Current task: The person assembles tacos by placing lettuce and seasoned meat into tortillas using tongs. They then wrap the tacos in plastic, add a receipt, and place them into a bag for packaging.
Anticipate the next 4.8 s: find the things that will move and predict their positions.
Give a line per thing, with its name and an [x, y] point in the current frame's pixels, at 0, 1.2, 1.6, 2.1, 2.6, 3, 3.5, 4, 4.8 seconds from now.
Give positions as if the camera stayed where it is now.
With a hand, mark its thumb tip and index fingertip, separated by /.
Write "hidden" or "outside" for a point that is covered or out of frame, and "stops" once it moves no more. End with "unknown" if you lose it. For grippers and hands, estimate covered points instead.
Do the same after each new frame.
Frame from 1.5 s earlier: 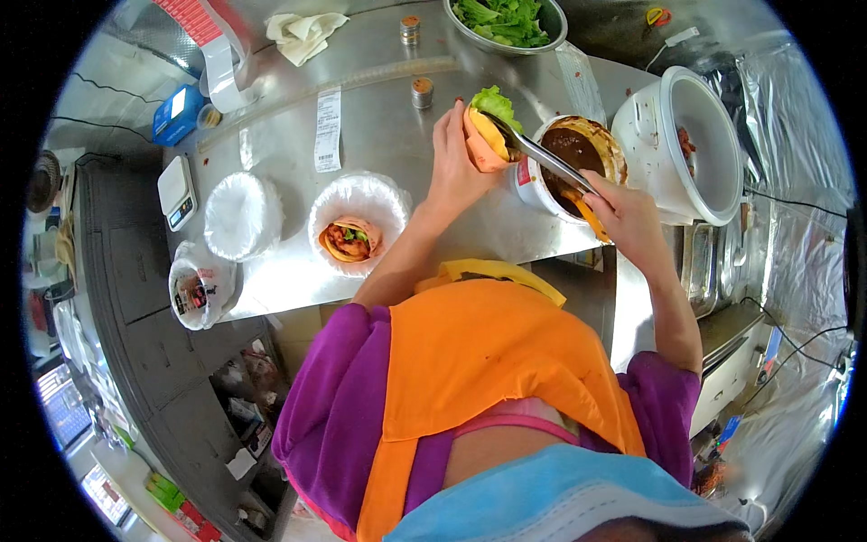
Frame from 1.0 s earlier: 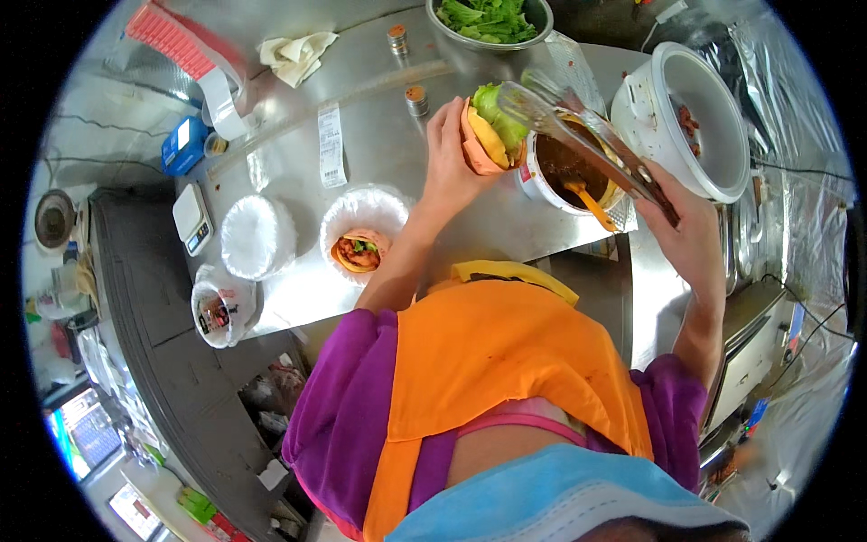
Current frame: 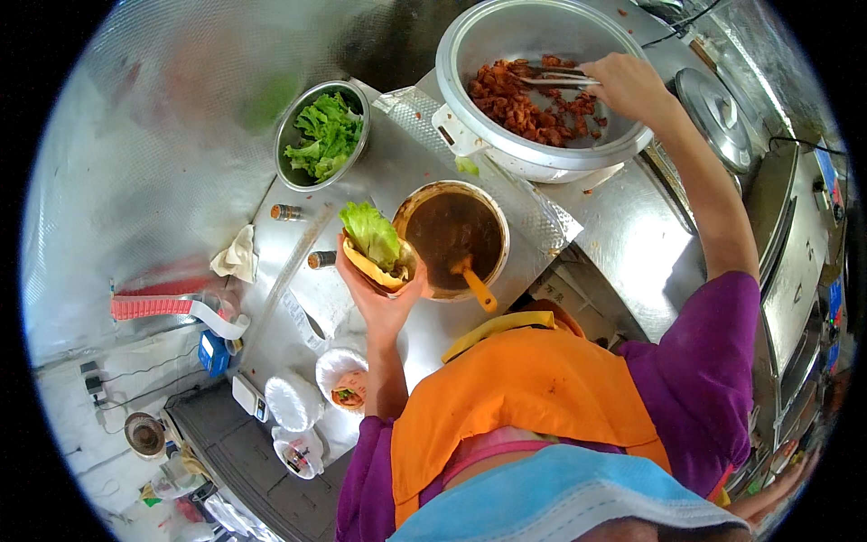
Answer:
taco with lettuce in orange paper sleeve: [375, 252] [436, 126] [470, 62] [486, 29] [459, 32] [413, 41] [313, 78] [329, 93] [497, 51]
metal tongs: [558, 76] [572, 63] [593, 13] [541, 1] [555, 55] [503, 48] [345, 91] [380, 119] [598, 31]
left hand: [422, 269]/[344, 234] [465, 162]/[390, 111] [494, 104]/[416, 34] [526, 58]/[429, 11] [504, 61]/[408, 14] [466, 64]/[367, 28] [373, 88]/[270, 79] [390, 105]/[281, 87] [525, 79]/[457, 20]
right hand: [595, 88]/[593, 72] [627, 78]/[613, 68] [694, 40]/[674, 24] [616, 24]/[605, 5] [619, 96]/[613, 62] [604, 116]/[610, 63] [468, 131]/[471, 69] [489, 154]/[476, 104] [680, 71]/[666, 46]

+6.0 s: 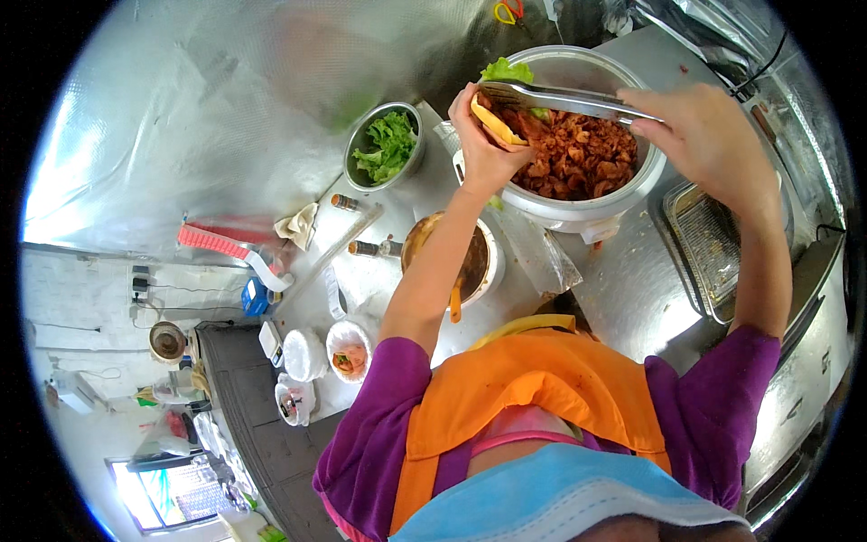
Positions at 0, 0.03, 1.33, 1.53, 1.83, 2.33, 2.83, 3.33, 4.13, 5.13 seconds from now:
taco with lettuce in orange paper sleeve: [504, 117] [499, 115] [417, 145] [415, 149] [419, 151] [431, 154] [463, 141] [479, 114] [525, 87] [500, 80]
metal tongs: [569, 99] [574, 92] [544, 108] [563, 116] [594, 113] [534, 141] [572, 129] [544, 102] [587, 74] [615, 83]
left hand: [531, 143]/[462, 88] [531, 142]/[458, 89] [455, 167]/[397, 128] [455, 170]/[400, 133] [457, 173]/[404, 136] [464, 180]/[412, 138] [490, 169]/[432, 119] [502, 148]/[439, 92] [551, 119]/[487, 60] [532, 108]/[461, 62]
right hand: [654, 123]/[640, 92] [657, 122]/[643, 89] [591, 117]/[595, 111] [609, 126]/[607, 116] [649, 133]/[645, 120] [585, 153]/[580, 139] [631, 148]/[624, 125] [633, 127]/[617, 92] [660, 109]/[646, 84] [685, 138]/[677, 105]

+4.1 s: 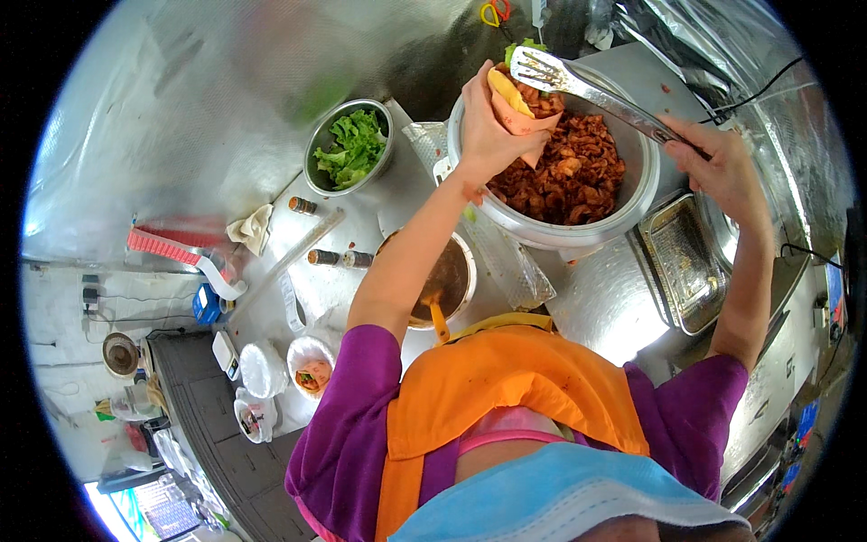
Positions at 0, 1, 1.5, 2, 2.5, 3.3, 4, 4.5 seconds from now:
taco with lettuce in orange paper sleeve: [523, 99] [497, 89] [501, 96] [494, 105] [424, 188] [288, 347] [221, 340] [236, 330]
metal tongs: [607, 102] [628, 113] [578, 115] [580, 103] [536, 158] [362, 356] hidden hidden
left hand: [545, 135]/[486, 65] [526, 122]/[457, 64] [530, 129]/[459, 69] [521, 140]/[452, 79] [481, 222]/[373, 167] [310, 360]/[287, 316] [285, 395]/[281, 393] [290, 397]/[287, 394]
right hand: [669, 146]/[657, 118] [687, 175]/[683, 141] [653, 168]/[647, 130] [663, 169]/[660, 129] [555, 172]/[541, 104] [306, 361]/[278, 324] [214, 333]/[219, 330] [230, 322]/[238, 319]

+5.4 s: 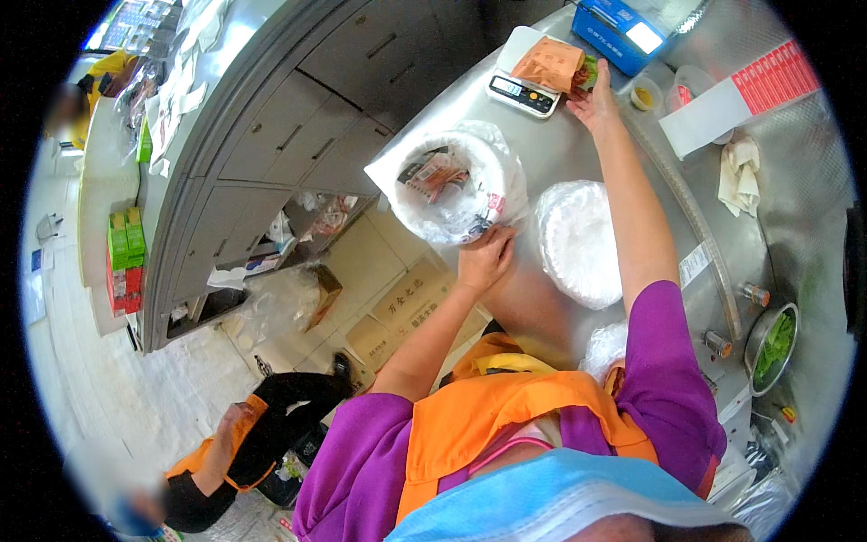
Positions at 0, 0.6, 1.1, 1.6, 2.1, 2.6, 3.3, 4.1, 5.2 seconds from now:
taco with lettuce in orange paper sleeve: [555, 66] [554, 66] [664, 148] [694, 409] [641, 362] [657, 357] [641, 395] [652, 389] [652, 389]
left hand: [510, 243]/[511, 233] [512, 243]/[511, 233] [507, 235]/[506, 227] [533, 296]/[526, 267] [610, 397]/[629, 359] [580, 378]/[583, 342] [581, 442]/[600, 429] [598, 445]/[614, 442] [516, 416]/[528, 416]
right hand: [601, 58]/[578, 73] [562, 56]/[577, 68] [658, 164]/[681, 142] [682, 420]/[708, 404] [641, 369]/[656, 354] [666, 374]/[682, 356] [633, 413]/[621, 385] [611, 441]/[595, 413] [564, 447]/[559, 429]

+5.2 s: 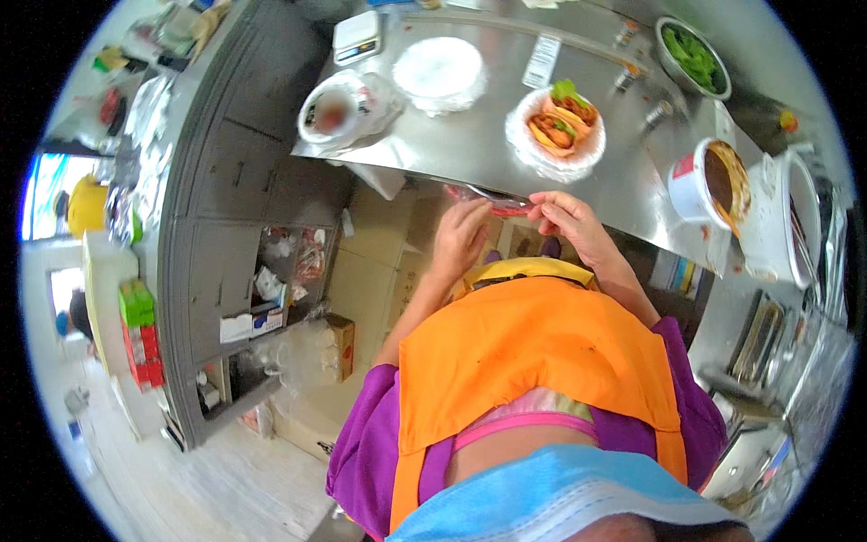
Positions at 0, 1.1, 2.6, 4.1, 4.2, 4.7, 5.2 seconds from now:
metal tongs: [801, 241] [791, 223] [773, 169] [627, 104] [631, 105] [618, 102] [625, 102]
left hand: [488, 222]/[490, 203] [582, 222]/[587, 218] [586, 234]/[586, 230] [508, 235]/[511, 228] stops
right hand: [548, 205]/[533, 200] [789, 250]/[798, 240] [784, 226]/[788, 206] [661, 139]/[658, 122] [664, 141]/[661, 125] [650, 138]/[647, 123] [661, 138]/[658, 118]

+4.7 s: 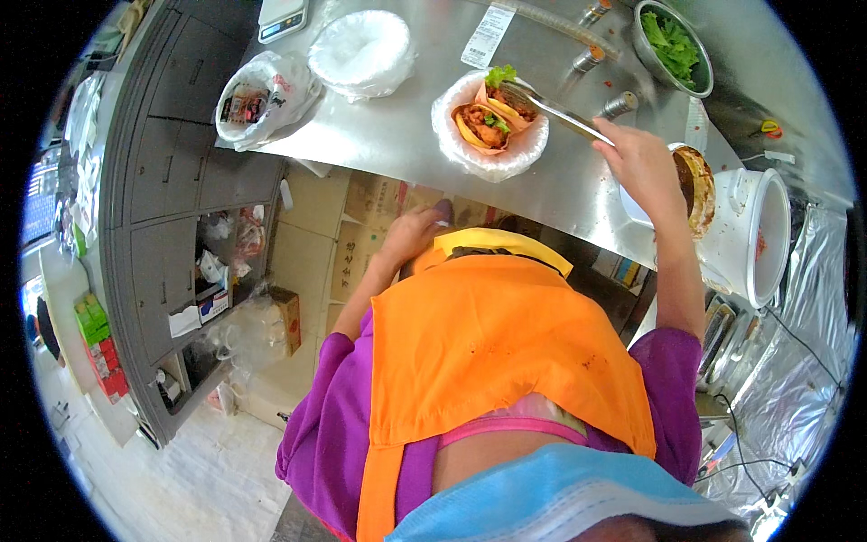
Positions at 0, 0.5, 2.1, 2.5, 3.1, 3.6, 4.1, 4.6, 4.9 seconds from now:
metal tongs: [562, 114] [574, 116] [585, 110] [559, 101] [578, 106] [583, 118] [696, 154] [782, 272] [755, 262]
left hand: [438, 226]/[440, 217] [434, 227]/[438, 218] [440, 227]/[440, 216] [435, 226]/[436, 218] [425, 221]/[427, 211] [406, 221]/[411, 210] [408, 219]/[412, 210] [416, 217]/[421, 206] [417, 220]/[421, 208]
right hand: [602, 144]/[601, 124] [616, 147]/[616, 122] [617, 138]/[617, 115] [597, 127]/[594, 107] [614, 140]/[615, 118] [619, 164]/[624, 140] [706, 212]/[719, 195] [767, 303]/[780, 310] [755, 277]/[765, 279]

